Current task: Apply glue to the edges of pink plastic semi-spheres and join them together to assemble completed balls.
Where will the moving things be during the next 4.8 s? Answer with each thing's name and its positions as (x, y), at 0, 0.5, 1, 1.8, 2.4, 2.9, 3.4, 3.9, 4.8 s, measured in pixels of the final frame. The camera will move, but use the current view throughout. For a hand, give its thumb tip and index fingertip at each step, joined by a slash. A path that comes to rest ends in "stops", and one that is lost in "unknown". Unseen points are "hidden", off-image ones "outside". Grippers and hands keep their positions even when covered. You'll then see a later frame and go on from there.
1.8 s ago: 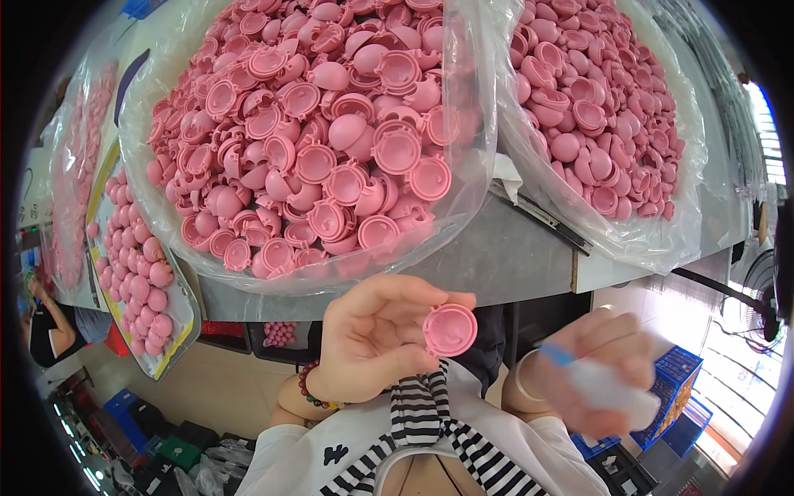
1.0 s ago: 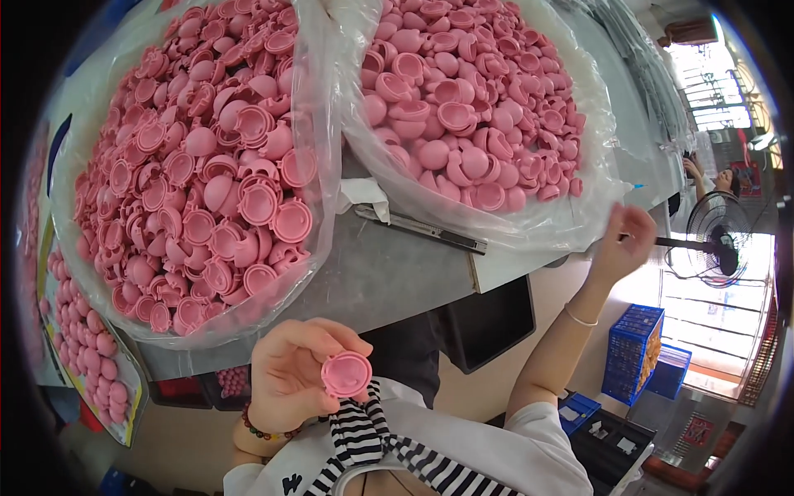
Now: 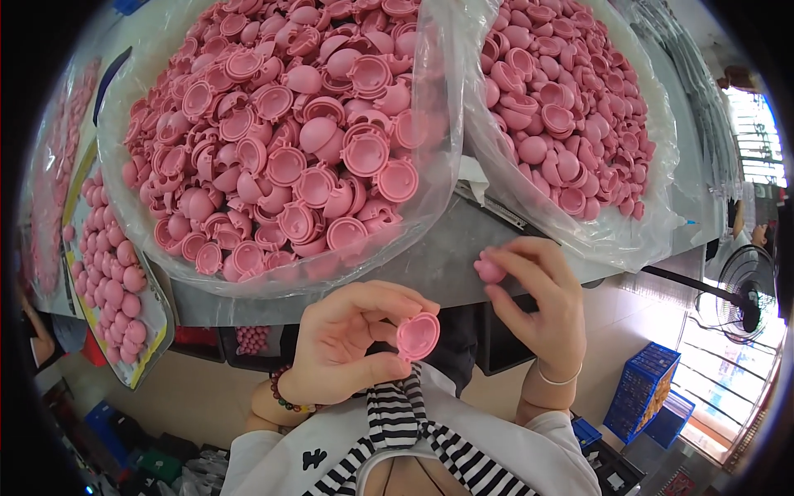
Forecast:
white glue bottle with blue nozzle: (679, 223) (679, 223) (679, 223) (679, 223) (683, 215) (627, 268) (569, 332) (511, 322) (529, 395)
pink rimmed plastic half-sphere: (418, 336) (438, 331) (439, 323) (375, 340) (360, 359) (127, 286) hidden hidden hidden
pink plastic dome half: (490, 267) (452, 330) (450, 320) (379, 343) (363, 360) (128, 286) hidden hidden hidden
pink rimmed plastic half-sphere: hidden hidden hidden hidden hidden hidden (312, 300) (423, 323) (428, 331)
left hand: (409, 373)/(412, 305) (433, 350)/(437, 301) (441, 347)/(446, 292) (320, 380)/(403, 313) (335, 400)/(390, 348) (143, 264)/(125, 252) (303, 300)/(310, 286) (419, 361)/(416, 291) (419, 371)/(409, 302)
right hand: (495, 288)/(498, 253) (452, 334)/(460, 310) (452, 333)/(461, 316) (664, 286)/(679, 278) (672, 205)/(668, 209) (636, 273)/(629, 235) (588, 365)/(542, 314) (503, 357)/(500, 284) (507, 461)/(503, 364)

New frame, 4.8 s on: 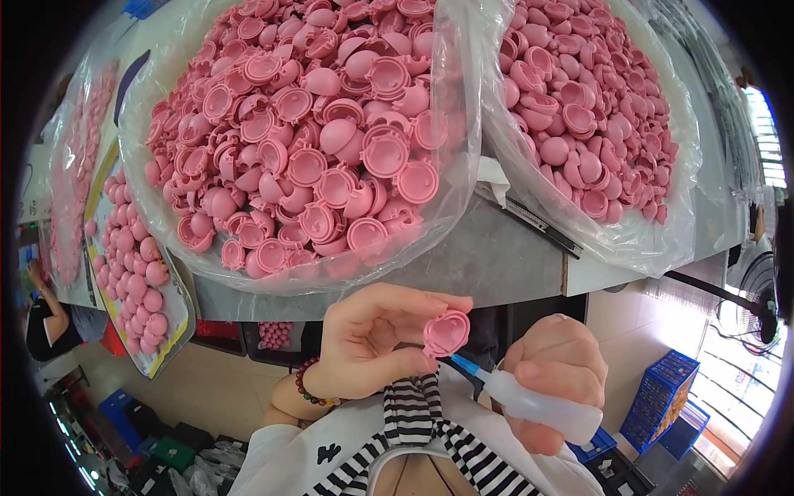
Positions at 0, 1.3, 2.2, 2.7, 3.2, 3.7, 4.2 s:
white glue bottle with blue nozzle: (540, 404) (714, 238) (699, 220) (699, 220) (699, 220) (699, 220) (725, 235)
pink rimmed plastic half-sphere: (447, 332) (450, 339) (446, 328) (453, 332) (449, 328) (398, 356) (314, 377)
pink plastic dome half: hidden hidden (491, 268) (468, 329) (455, 332) (401, 360) (317, 379)
left hand: (435, 372)/(429, 303) (435, 380)/(435, 314) (433, 364)/(428, 297) (444, 355)/(452, 307) (461, 368)/(462, 305) (379, 398)/(433, 331) (302, 426)/(349, 354)
right hand: (515, 468)/(518, 370) (703, 232)/(716, 241) (503, 290)/(497, 259) (470, 324)/(472, 301) (509, 341)/(525, 333) (690, 218)/(697, 219) (719, 228)/(719, 224)

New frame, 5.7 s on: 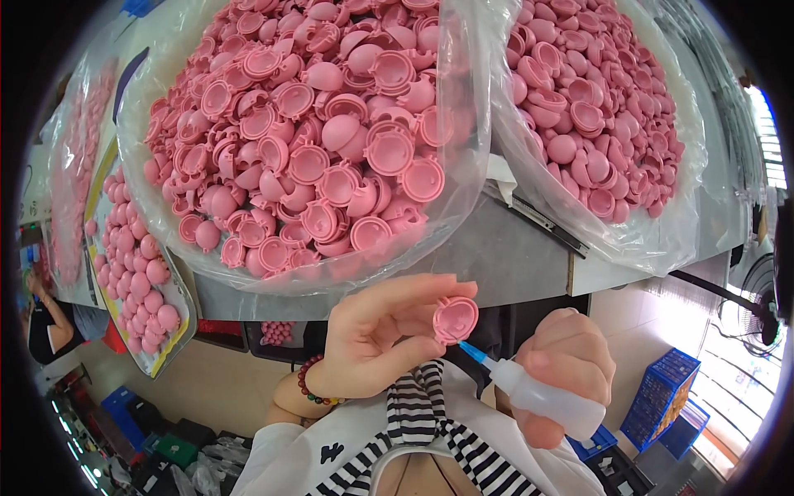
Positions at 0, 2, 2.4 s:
white glue bottle with blue nozzle: (546, 399) (608, 320) (509, 321)
pink rimmed plastic half-sphere: (455, 319) (464, 287) (458, 242)
left hand: (445, 357)/(450, 283) (456, 308)/(466, 269) (463, 334)/(447, 277)
right hand: (519, 459)/(531, 356) (601, 362)/(621, 292) (511, 353)/(551, 307)

